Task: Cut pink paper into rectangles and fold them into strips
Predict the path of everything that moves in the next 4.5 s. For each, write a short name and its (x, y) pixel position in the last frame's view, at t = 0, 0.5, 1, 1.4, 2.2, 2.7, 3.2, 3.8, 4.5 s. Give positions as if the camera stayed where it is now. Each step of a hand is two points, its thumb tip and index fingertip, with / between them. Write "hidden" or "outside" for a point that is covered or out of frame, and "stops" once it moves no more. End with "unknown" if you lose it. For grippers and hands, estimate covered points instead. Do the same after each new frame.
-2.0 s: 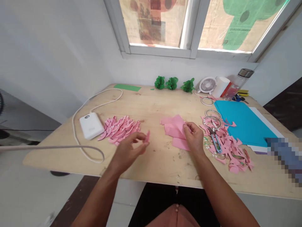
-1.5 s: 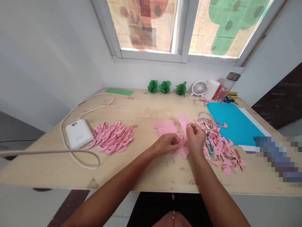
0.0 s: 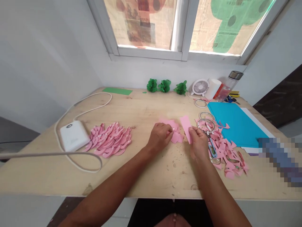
pink paper rectangle: (187, 128) (185, 128) (186, 126) (183, 128) (182, 129) (179, 128) (180, 128) (179, 129) (174, 132)
curved pink paper cutout: (174, 130) hidden hidden hidden (159, 119) (154, 116) (160, 120) (156, 118) hidden
pile of pink paper rectangles: (172, 131) (173, 132) (169, 126) (168, 126) (167, 125) (163, 123) (167, 124) (164, 123) (158, 120)
left hand: (171, 132)/(171, 134) (169, 141)/(173, 128) (166, 131)/(166, 124) (165, 132)/(167, 127) (159, 124)/(160, 122) (157, 121)/(158, 119) (159, 123)/(160, 122) (156, 121)/(156, 122) (175, 128)/(170, 134)
right hand: (189, 128)/(189, 128) (187, 127)/(187, 127) (187, 125)/(187, 126) (185, 127)/(186, 127) (184, 128)/(184, 128) (182, 128)/(183, 127) (181, 127)/(182, 128) (181, 129)/(181, 129) (176, 130)/(174, 131)

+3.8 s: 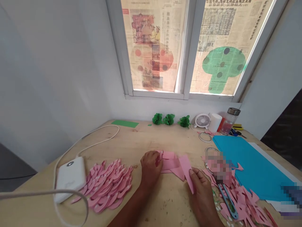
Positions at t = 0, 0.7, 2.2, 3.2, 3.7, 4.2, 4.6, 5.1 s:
pink paper rectangle: (187, 172) (182, 176) (184, 176) (183, 178) (182, 178) (183, 176) stops
curved pink paper cutout: (161, 156) hidden (178, 182) (175, 178) (173, 176) (176, 176) (176, 174) (178, 178)
pile of pink paper rectangles: (170, 163) (164, 160) stops
left hand: (161, 160)/(161, 160) (182, 171)/(177, 177) (182, 173)/(180, 174) (181, 171)/(179, 179) (177, 167)/(177, 171) (180, 169)/(179, 174) (176, 166)/(175, 172) (181, 171)/(175, 174)
right hand: (189, 172)/(189, 171) (184, 174)/(182, 174) (186, 174)/(185, 173) (184, 175)/(182, 174) (184, 176)/(183, 176) (186, 175)/(185, 175) stops

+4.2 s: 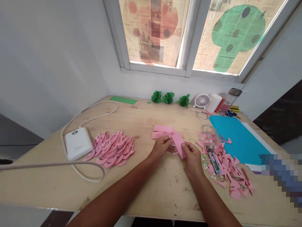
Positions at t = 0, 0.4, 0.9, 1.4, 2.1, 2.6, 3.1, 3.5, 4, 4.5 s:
curved pink paper cutout: (173, 144) (173, 143) (174, 146) (175, 146) (176, 147) (176, 148) stops

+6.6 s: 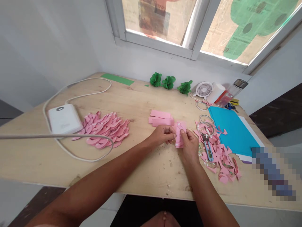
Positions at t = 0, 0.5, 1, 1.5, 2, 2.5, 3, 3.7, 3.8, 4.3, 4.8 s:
pink paper rectangle: (181, 134) (181, 135) (180, 135) (177, 129) (175, 127) (175, 127) (175, 127) (175, 128) (176, 128) (179, 136) (179, 136)
curved pink paper cutout: (179, 134) (179, 135) (178, 135) (175, 129) (173, 127) (173, 127) (173, 127) (173, 127) (174, 128) (177, 135) (177, 136)
left hand: (178, 137)/(175, 137) (178, 136)/(176, 137) (179, 136)/(175, 138) (175, 130)/(171, 133) (174, 128)/(169, 131) (174, 128)/(169, 130) (174, 128)/(169, 130) (173, 128)/(170, 131) (174, 128)/(170, 132) (178, 135)/(173, 138) (178, 136)/(173, 139)

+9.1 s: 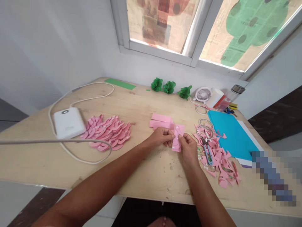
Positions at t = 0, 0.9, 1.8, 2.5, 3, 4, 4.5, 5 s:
pink paper rectangle: (178, 138) (177, 139) (172, 148) (169, 152) stops
curved pink paper cutout: (176, 137) (175, 139) (171, 146) (169, 150) stops
left hand: (178, 138)/(173, 141) (176, 139)/(172, 141) (170, 146)/(165, 148) (168, 150)/(163, 154) (161, 148)/(162, 151) (159, 155)/(163, 157) (160, 157)/(161, 158) (160, 157)/(161, 159)
right hand: (178, 135)/(177, 135) (177, 136)/(178, 138) (175, 143)/(175, 148) (172, 147)/(176, 153) (172, 146)/(175, 153) (171, 148)/(171, 153) (171, 148)/(171, 152) (171, 156)/(167, 150)

